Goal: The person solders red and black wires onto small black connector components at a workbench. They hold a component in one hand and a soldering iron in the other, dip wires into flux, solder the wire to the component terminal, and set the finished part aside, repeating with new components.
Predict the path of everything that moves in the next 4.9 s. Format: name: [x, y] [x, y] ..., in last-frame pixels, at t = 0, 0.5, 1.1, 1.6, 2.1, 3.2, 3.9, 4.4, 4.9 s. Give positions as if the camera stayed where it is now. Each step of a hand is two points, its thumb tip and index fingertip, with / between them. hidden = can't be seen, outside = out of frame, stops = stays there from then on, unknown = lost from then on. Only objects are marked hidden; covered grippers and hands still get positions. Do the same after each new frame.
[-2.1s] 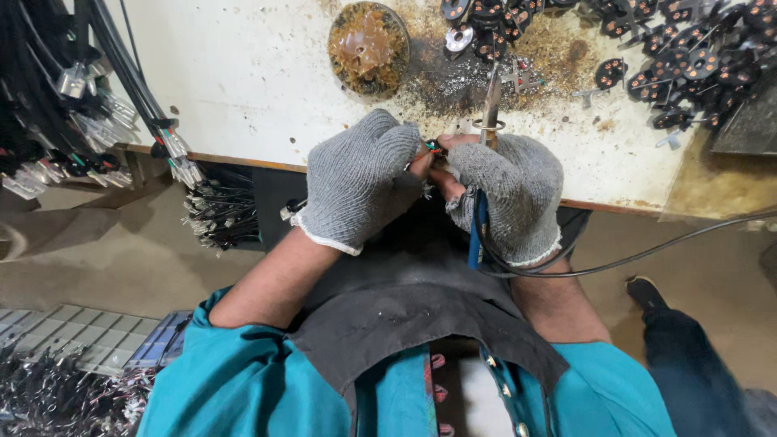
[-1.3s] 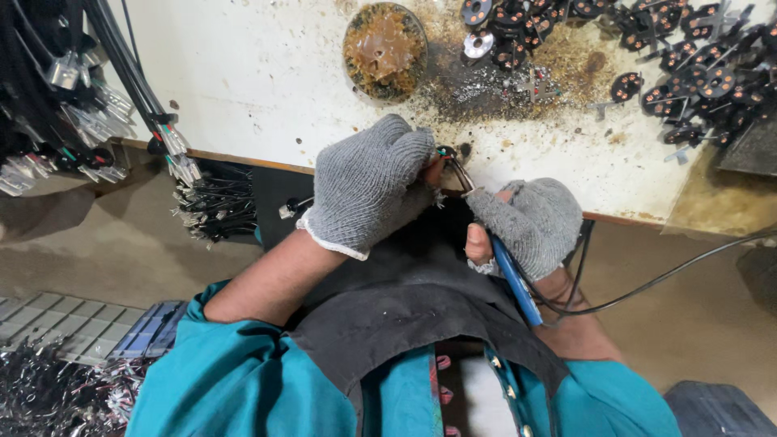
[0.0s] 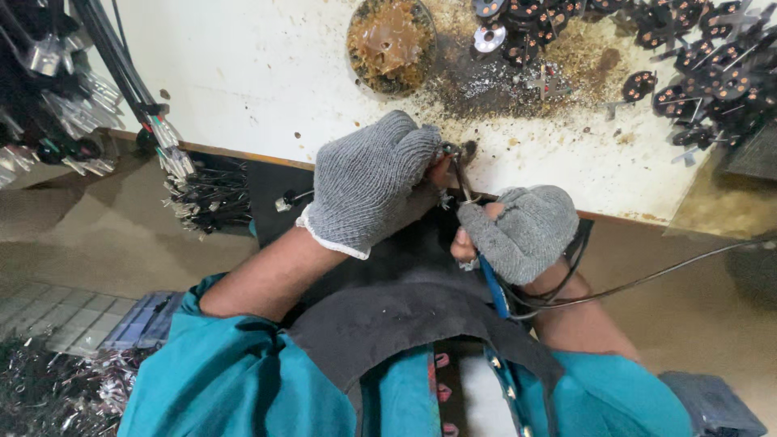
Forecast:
blue-handled soldering iron: [480, 237] [481, 238] [697, 184] [562, 188] [554, 182] [520, 143] [479, 170] [551, 182] [531, 201]
black cable with attached round connector: [438, 154] [439, 153] [442, 153] [444, 153] [441, 152] [436, 156] [431, 157] [418, 151] [389, 189]
small round black connector: [639, 85] [639, 85] [639, 85] [496, 154] [483, 154] [474, 124] [483, 124] [490, 124] [490, 124]
left hand: [447, 167]/[426, 160] [442, 175]/[424, 162] [444, 164]/[422, 166] [443, 162]/[423, 160] [445, 165]/[422, 164] [432, 166]/[424, 160] [435, 171]/[426, 159] [439, 162]/[422, 156] [369, 213]/[380, 166]
right hand: [460, 218]/[474, 245] [459, 224]/[474, 241] [627, 172]/[742, 146] [525, 150]/[535, 149] [497, 170]/[504, 164] [479, 143]/[486, 131] [464, 172]/[445, 157] [471, 158]/[495, 142] [476, 185]/[486, 157]

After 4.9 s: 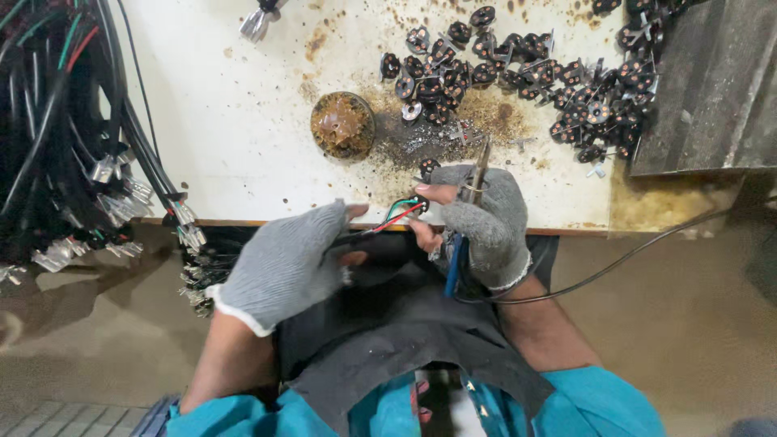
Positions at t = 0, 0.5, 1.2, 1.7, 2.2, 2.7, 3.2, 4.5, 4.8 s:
blue-handled soldering iron: [467, 218] [475, 206] [456, 200] [531, 234] [517, 244] [524, 283] [500, 227] [501, 217] [499, 218]
black cable with attached round connector: [364, 233] outside outside hidden hidden hidden hidden hidden hidden
black cable with red and green leads: hidden hidden [118, 91] [386, 262] [412, 258] [395, 248] [391, 238] stops
small round black connector: [429, 168] [423, 175] [415, 186] [419, 192] stops
left hand: [349, 254]/[353, 214] [488, 213]/[507, 136] [180, 146]/[132, 127] [353, 292]/[362, 265] [405, 282]/[416, 249] [407, 253]/[408, 215] [408, 243]/[404, 233] [407, 244]/[401, 227] [408, 246]/[390, 231]
right hand: [424, 214]/[426, 191] [426, 201]/[435, 179] [415, 198]/[422, 181] [441, 244]/[452, 221] [442, 253]/[442, 236] [446, 250]/[454, 246] [431, 242]/[444, 231] [420, 233]/[427, 224] [430, 235]/[437, 227]

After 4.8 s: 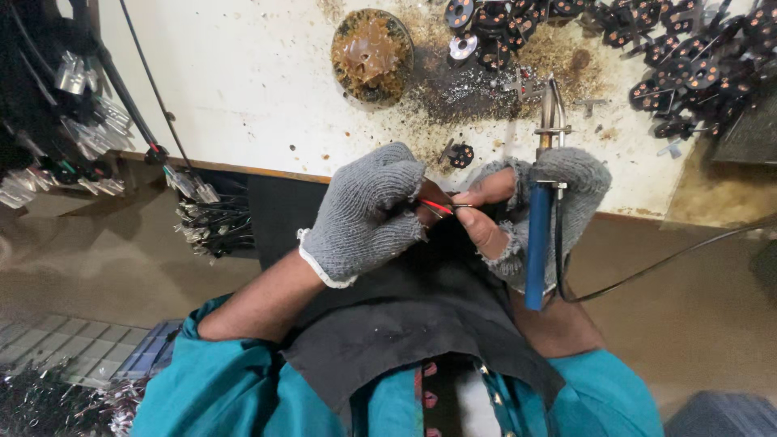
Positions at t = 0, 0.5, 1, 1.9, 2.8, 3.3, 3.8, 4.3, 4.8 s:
blue-handled soldering iron: [541, 194] [570, 196] [538, 165] [517, 228] [488, 243] [496, 245] [499, 247] [490, 250] [486, 249]
black cable with red and green leads: [419, 203] [315, 170] [300, 87] [418, 182] [430, 182] stops
left hand: [433, 217]/[414, 198] [371, 146]/[349, 154] [338, 89]/[318, 90] [429, 196]/[427, 177] [435, 190]/[435, 157] [435, 185]/[435, 155] [436, 186]/[430, 164] [435, 191]/[429, 163] [436, 192]/[423, 169]
right hand: [457, 205]/[465, 196] [476, 188]/[485, 182] [475, 148]/[485, 140] [477, 249]/[503, 200] [464, 224]/[469, 238] [474, 238]/[479, 225] [472, 243]/[480, 226] [473, 243]/[483, 249] [471, 249]/[472, 241]

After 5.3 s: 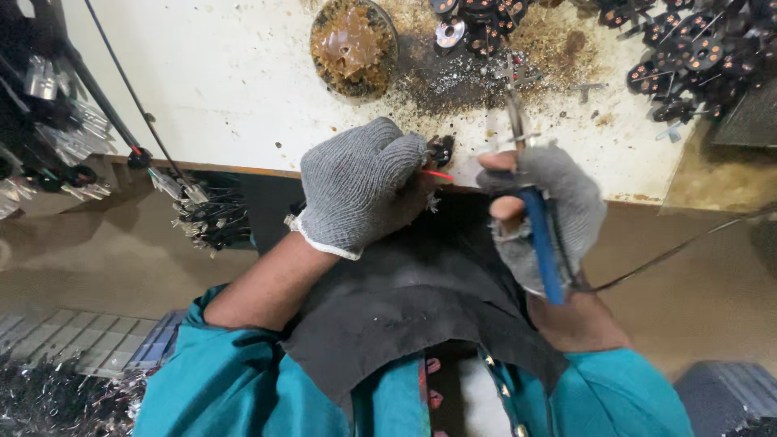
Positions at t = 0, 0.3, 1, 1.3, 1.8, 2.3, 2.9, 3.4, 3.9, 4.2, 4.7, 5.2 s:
blue-handled soldering iron: [531, 188] [541, 172] [513, 181] [513, 196] [526, 195] [578, 195] [551, 162] [542, 165] [530, 172] [506, 200] [468, 201] [480, 175]
black cable with red and green leads: [422, 172] [421, 172] [418, 172] [409, 185] [392, 183] [305, 163] [264, 78] [268, 72] [271, 174] [352, 208] [391, 218] [402, 168]
small round black connector: [438, 152] [438, 152] [439, 152] [444, 172] [427, 125] [296, 79] [277, 6] [274, 0] [270, 75] [406, 168] [427, 196] [420, 158]
left hand: [430, 179]/[411, 166] [430, 181]/[415, 165] [429, 178]/[415, 159] [422, 196]/[423, 180] [420, 198]/[413, 185] [356, 139]/[328, 160] [306, 71]/[286, 74] [305, 66]/[286, 75] [319, 149]/[292, 157] [391, 235]/[373, 224] [407, 241]/[393, 221] [402, 185]/[398, 160]
right hand: [491, 207]/[519, 170] [483, 169]/[527, 135] [431, 182]/[448, 173] [439, 179]/[446, 185] [448, 189]/[511, 175] [485, 175]/[546, 172] [468, 139]/[524, 138] [465, 140]/[492, 146] [466, 149]/[479, 152] [443, 176]/[459, 156] [437, 184]/[429, 177] [434, 172]/[439, 158]

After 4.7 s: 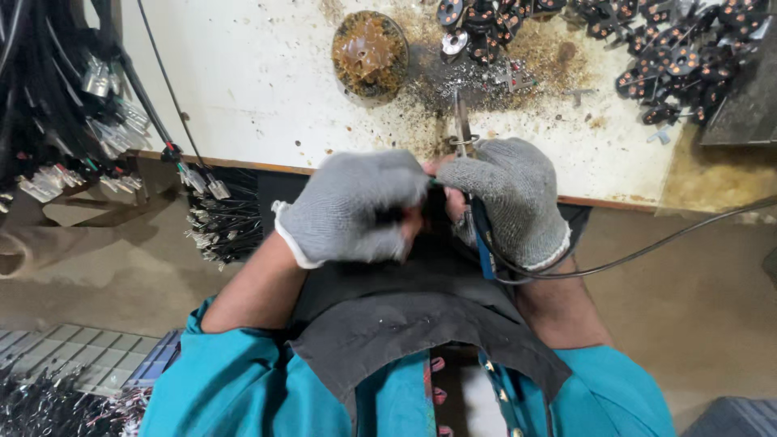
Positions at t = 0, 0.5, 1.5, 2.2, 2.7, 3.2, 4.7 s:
blue-handled soldering iron: [474, 194] [484, 171] [479, 175] [477, 235] [476, 237] [478, 239] [558, 95]
black cable with red and green leads: [401, 209] [412, 165] [412, 160] [415, 158] stops
small round black connector: [435, 188] [429, 156] stops
left hand: [416, 230]/[403, 209] [411, 182]/[408, 156] [420, 168]/[416, 148] [418, 170]/[418, 147] [418, 166]/[417, 144] [419, 175]/[417, 149] [422, 159]/[416, 146]
right hand: [444, 179]/[437, 171] [441, 170]/[447, 156] [439, 171]/[445, 162] [454, 220]/[466, 230] [451, 222]/[466, 245] [453, 220]/[466, 238] [502, 73]/[531, 54]

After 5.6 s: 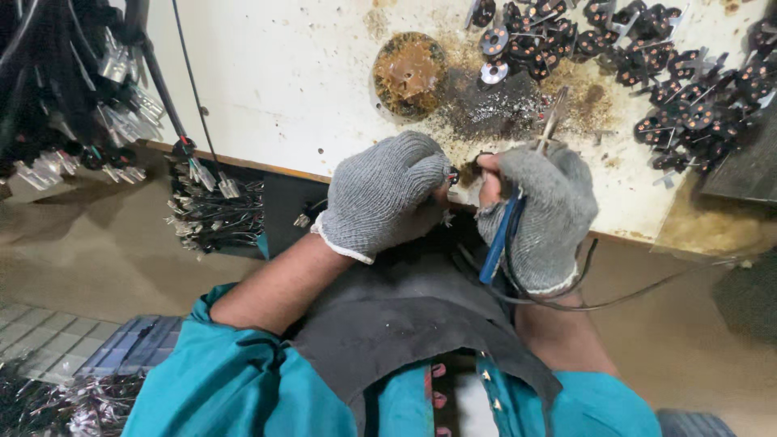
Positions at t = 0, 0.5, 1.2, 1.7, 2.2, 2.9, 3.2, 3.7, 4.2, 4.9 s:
blue-handled soldering iron: [520, 192] [530, 165] [511, 202] [522, 215] [542, 218] [513, 200] [515, 199] [512, 199] [510, 197] [555, 228]
black cable with red and green leads: [441, 180] [441, 179] [442, 178] [443, 182] [409, 191] [139, 28] hidden hidden hidden hidden
small round black connector: [452, 175] [450, 174] [453, 173] [461, 180] [480, 186] hidden hidden hidden hidden hidden
small round black connector: [481, 163] [494, 139] [490, 144] [490, 154] [490, 154] [480, 159] stops
thin black wire: [194, 83] [194, 83] [194, 83] [194, 83] [194, 83] [194, 83] [198, 83] [237, 54] hidden hidden
left hand: [440, 204]/[440, 173] [439, 197]/[439, 174] [437, 189]/[438, 170] [439, 198]/[439, 172] [403, 211]/[407, 183] [194, 52]/[177, 26] [197, 51]/[159, 46] [229, 97]/[207, 91] [64, 21]/[51, 30] [328, 197]/[329, 182]
right hand: [497, 163]/[497, 159] [487, 156]/[498, 145] [483, 165]/[481, 160] [457, 202]/[478, 171] [460, 198]/[504, 187] [482, 168]/[489, 154] [473, 171]/[485, 158] [471, 168]/[485, 161] [471, 169]/[485, 155] [509, 198]/[535, 182]

